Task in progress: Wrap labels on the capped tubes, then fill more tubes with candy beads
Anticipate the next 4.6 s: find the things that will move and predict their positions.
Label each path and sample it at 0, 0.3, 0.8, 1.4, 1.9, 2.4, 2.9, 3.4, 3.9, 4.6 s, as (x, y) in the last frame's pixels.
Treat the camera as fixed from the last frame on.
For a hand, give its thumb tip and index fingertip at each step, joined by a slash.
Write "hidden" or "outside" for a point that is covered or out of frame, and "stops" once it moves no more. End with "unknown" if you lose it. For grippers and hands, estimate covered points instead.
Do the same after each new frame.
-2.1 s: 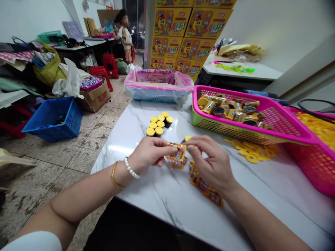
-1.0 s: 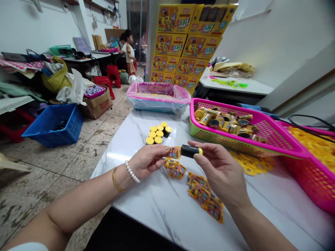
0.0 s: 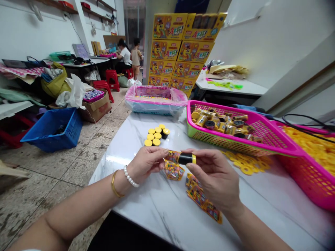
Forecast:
black tube with yellow cap: (186, 159) (176, 164) (174, 162) (172, 160) (174, 162) (169, 158) (170, 163) (171, 168) (174, 166) (172, 168)
yellow printed label sleeve: (173, 156) (166, 158) (167, 158) (168, 158) (171, 160) (167, 156) (168, 161) (169, 167) (172, 164) (171, 167)
left hand: (173, 149)/(169, 156) (179, 161)/(174, 156) (175, 156)/(173, 151) (180, 156)/(175, 159) (178, 162)/(173, 157) (174, 161)/(171, 155) (175, 155)/(171, 164) (175, 150)/(171, 165) (177, 153)/(171, 170) (176, 150)/(171, 170)
right hand: (188, 163)/(194, 156) (180, 168)/(184, 157) unknown

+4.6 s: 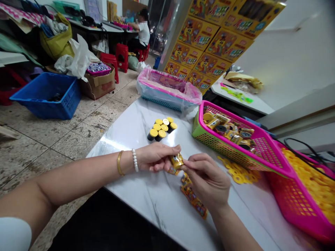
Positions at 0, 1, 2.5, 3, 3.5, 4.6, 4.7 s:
yellow printed label sleeve: hidden hidden (178, 155) (180, 150) (188, 153) (186, 156) (185, 155)
left hand: (186, 144)/(175, 163) (182, 146)/(178, 153) (184, 158)/(171, 153) (181, 158)/(176, 145) (183, 149)/(179, 158) (182, 151)/(174, 159) (182, 150)/(177, 156)

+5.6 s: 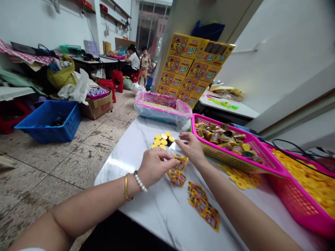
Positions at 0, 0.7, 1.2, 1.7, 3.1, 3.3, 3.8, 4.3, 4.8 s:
black tube with yellow cap: (171, 141) (195, 161) (195, 167) (192, 171) (187, 177) (188, 176) (185, 175) (186, 176) (188, 173)
yellow printed label sleeve: (181, 162) (177, 159) (175, 162) (178, 164) (176, 170) (178, 172) (181, 173) (183, 174) (186, 172)
left hand: (178, 164)/(177, 167) (177, 157)/(173, 160) (175, 159)/(172, 162) (178, 161)/(177, 163) (192, 173)/(184, 173) (189, 175)/(183, 172) (194, 183)/(189, 175) (188, 176)/(185, 174) (188, 175)/(181, 167)
right hand: (175, 141)/(179, 140) (198, 156)/(191, 158) (200, 168)/(193, 164) (193, 174)/(193, 167) (188, 183)/(191, 173) (190, 183)/(195, 176) (186, 182)/(192, 179) (187, 186)/(192, 176) (189, 181)/(193, 175)

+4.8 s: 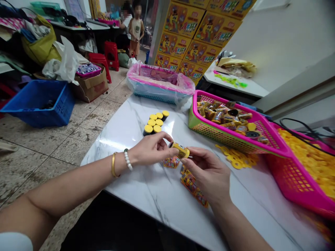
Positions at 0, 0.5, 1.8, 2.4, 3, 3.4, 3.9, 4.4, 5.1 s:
black tube with yellow cap: (181, 151) (178, 157) hidden hidden hidden hidden hidden hidden hidden
yellow printed label sleeve: (179, 150) (176, 157) hidden hidden hidden hidden hidden hidden hidden
black tube with yellow cap: (148, 130) (148, 130) hidden (149, 133) (158, 142) (183, 148) hidden hidden hidden
yellow printed label sleeve: hidden hidden hidden hidden (165, 155) (176, 151) (172, 151) (187, 146) (182, 147)
left hand: (180, 153)/(175, 145) (183, 150)/(172, 159) (161, 115)/(156, 125) (154, 138)/(144, 129) (161, 147)/(155, 139) (182, 148)/(174, 155) (172, 142)/(169, 148) (178, 144)/(176, 151) (176, 143)/(173, 152)
right hand: (181, 159)/(186, 153) (182, 155)/(177, 152) (205, 135)/(204, 128) (164, 149)/(163, 150) (170, 153)/(168, 158) (185, 152)/(181, 151) (175, 145)/(173, 152) (196, 137)/(185, 152) (189, 140)/(187, 157)

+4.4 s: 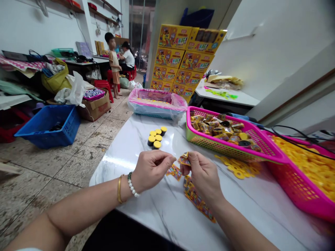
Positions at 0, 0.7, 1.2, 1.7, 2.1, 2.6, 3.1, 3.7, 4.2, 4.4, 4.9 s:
black tube with yellow cap: hidden hidden hidden (174, 156) (183, 150) (177, 155) (179, 157) (172, 162) (168, 161) (167, 159) (171, 159)
yellow printed label sleeve: (184, 160) (180, 161) (169, 154) (165, 149) (165, 152) (166, 154) (168, 154) (166, 159) (164, 160) (164, 158) (169, 157)
left hand: (175, 158)/(175, 165) (174, 157)/(172, 166) (169, 153)/(164, 156) (165, 145)/(160, 150) (163, 147)/(163, 149) (166, 150)/(164, 151) (168, 147)/(166, 153) (175, 168)/(175, 162) (175, 157)/(170, 161) (176, 161)/(172, 159) (172, 162)/(171, 161)
right hand: (190, 151)/(183, 165) (185, 154)/(186, 170) (181, 153)/(176, 162) (168, 157)/(170, 155) (189, 148)/(186, 145) (179, 155)/(182, 151) (179, 159)/(184, 154) (174, 168)/(174, 159) (175, 167)/(172, 159) (172, 167)/(172, 160) (172, 164)/(175, 156)

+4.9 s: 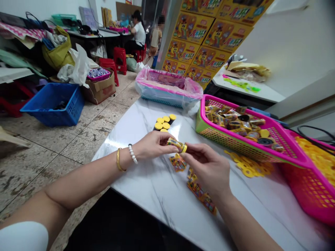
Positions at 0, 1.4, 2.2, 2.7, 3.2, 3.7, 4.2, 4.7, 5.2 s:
black tube with yellow cap: (178, 146) (179, 145) (177, 154) (175, 150) (180, 150) (181, 146) (181, 149) (199, 134) hidden
yellow printed label sleeve: (176, 144) (178, 145) (176, 153) (175, 150) (180, 151) (182, 146) (180, 148) (199, 133) hidden
left hand: (180, 149)/(178, 148) (182, 135)/(173, 144) (184, 138)/(174, 155) (179, 134)/(176, 154) (182, 142)/(174, 146) (180, 137)/(175, 142) (187, 142)/(179, 149) (182, 135)/(174, 140) (167, 126)/(164, 131)
right hand: (179, 152)/(183, 144) (181, 151)/(184, 140) (181, 157)/(182, 151) (174, 161)/(178, 141) (183, 152)/(180, 144) (186, 154)/(182, 139) (183, 154)/(184, 144) (200, 136)/(202, 123) (161, 135)/(165, 136)

